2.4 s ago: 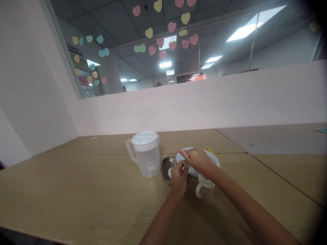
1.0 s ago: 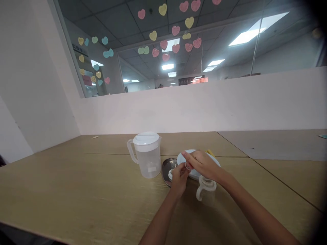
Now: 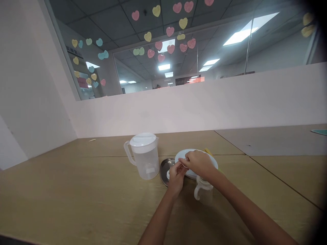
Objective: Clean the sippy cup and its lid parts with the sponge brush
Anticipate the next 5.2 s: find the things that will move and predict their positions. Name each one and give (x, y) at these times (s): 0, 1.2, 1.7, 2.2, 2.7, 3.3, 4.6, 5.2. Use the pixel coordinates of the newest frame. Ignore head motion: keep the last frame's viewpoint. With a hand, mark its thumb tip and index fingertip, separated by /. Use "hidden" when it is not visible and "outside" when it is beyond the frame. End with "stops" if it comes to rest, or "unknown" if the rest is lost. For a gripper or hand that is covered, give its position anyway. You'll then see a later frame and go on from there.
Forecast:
white screw-on lid ring: (169, 174) (169, 174) (169, 174) hidden hidden (171, 168) (187, 163) (184, 165)
clear spout with straw: (183, 165) (187, 165) (185, 165) (183, 164) (188, 160) (194, 154) (182, 167) (183, 164)
thin wire straw brush: hidden (200, 141) (194, 154) (192, 167) (189, 167) (197, 164) stops
left hand: (189, 165)/(191, 163) (188, 168)/(192, 173) (187, 167)/(189, 167) (184, 166)/(186, 166) (178, 165)/(178, 167) (172, 171)/(174, 170) (181, 172)/(184, 172) (183, 171)/(181, 160)
right hand: (181, 157)/(190, 164) (217, 132)/(223, 148) (200, 150)/(203, 154) (185, 159)/(186, 164) (203, 172)/(200, 174) (192, 153)/(191, 156) (191, 175)/(183, 161) (186, 173)/(181, 162)

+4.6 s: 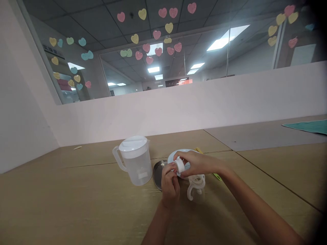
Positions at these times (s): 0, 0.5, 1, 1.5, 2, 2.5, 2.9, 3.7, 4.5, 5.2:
white screw-on lid ring: (179, 165) (176, 168) (166, 182) (173, 176) (191, 170) (197, 174) (200, 174) (201, 177) stops
clear spout with straw: (175, 170) (176, 167) (166, 182) (173, 176) (187, 166) (194, 170) (197, 170) (200, 173) (201, 174) (198, 175)
left hand: (174, 175)/(177, 174) (176, 173)/(174, 162) unknown
right hand: (184, 178)/(175, 163) (179, 175)/(173, 164) (167, 188)/(168, 180) (177, 180)/(175, 175) (189, 173)/(189, 168) (197, 177)/(192, 167) (199, 178)/(195, 168) (203, 177)/(204, 174) (205, 184)/(205, 174) (195, 178)/(196, 169)

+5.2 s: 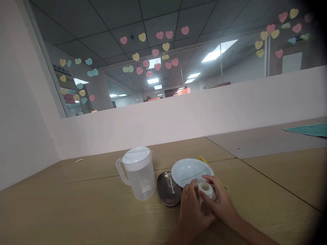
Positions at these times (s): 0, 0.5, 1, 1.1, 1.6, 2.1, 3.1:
clear dome cap: (170, 184) (170, 184) (169, 182) (169, 182) (169, 181) (169, 181) (193, 180)
left hand: (208, 212)/(198, 181) (208, 213)/(197, 180) (174, 180)/(174, 172) (173, 180)/(172, 174) (170, 184)/(170, 178) (171, 187)/(172, 183) (195, 192)/(189, 181)
right hand: (202, 190)/(202, 179) (202, 190)/(201, 184) (200, 192)/(200, 185) (200, 192)/(200, 185) (200, 192)/(199, 185) (200, 192)/(199, 185) (200, 192)/(199, 179)

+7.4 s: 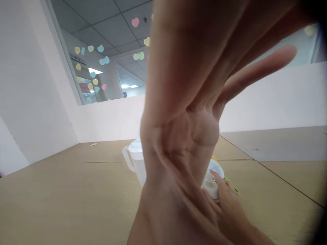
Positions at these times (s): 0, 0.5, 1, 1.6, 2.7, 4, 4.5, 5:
clear sippy cup with white handle: (213, 201) (215, 207) (210, 208) (211, 206) (212, 206) (211, 203) stops
clear dome cap: (211, 182) (215, 186) (214, 185) (212, 183) (218, 188) (240, 196) (220, 169) (213, 175)
right hand: (206, 190)/(211, 172) (207, 190)/(210, 174) (206, 192)/(209, 174) (207, 192)/(209, 178) (213, 193)/(217, 176) (223, 197)/(230, 182) (223, 176)/(228, 161) (223, 177)/(217, 168)

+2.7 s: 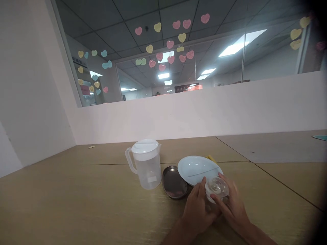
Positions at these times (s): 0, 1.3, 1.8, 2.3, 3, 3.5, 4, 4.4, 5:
clear spout with straw: hidden (213, 186) (210, 185) (209, 185) (209, 185) (207, 187) (210, 189) (214, 189) (212, 197)
clear dome cap: (218, 188) (239, 195) (219, 170) (213, 175) (208, 175) (194, 171) stops
left hand: (221, 211)/(206, 178) (224, 212)/(209, 181) (223, 212)/(206, 180) (223, 212)/(207, 180) (221, 212)/(206, 181) (215, 216)/(206, 183) stops
right hand: (214, 192)/(217, 176) (223, 196)/(229, 181) (222, 177)/(226, 162) (222, 178)/(217, 169) (224, 183)/(215, 177) (206, 194)/(208, 185) (220, 194)/(215, 178) (224, 186)/(223, 172) (214, 202)/(213, 181)

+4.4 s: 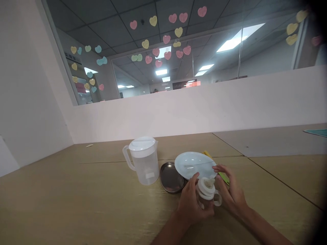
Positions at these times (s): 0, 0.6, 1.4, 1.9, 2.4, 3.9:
white screw-on lid ring: (206, 186) (206, 188) (213, 157) (212, 155) (200, 169) (206, 169)
clear spout with straw: (209, 183) (207, 190) (211, 159) (212, 156) (199, 170) (203, 170)
left hand: (211, 206)/(198, 174) (211, 207)/(198, 174) (212, 204)/(199, 174) (212, 203)/(202, 176) (212, 202)/(206, 179) (213, 203)/(205, 178)
right hand: (218, 179)/(217, 166) (209, 195)/(208, 175) (210, 161)/(217, 153) (210, 155)/(216, 152) (199, 170)/(201, 166) (203, 165)/(203, 170)

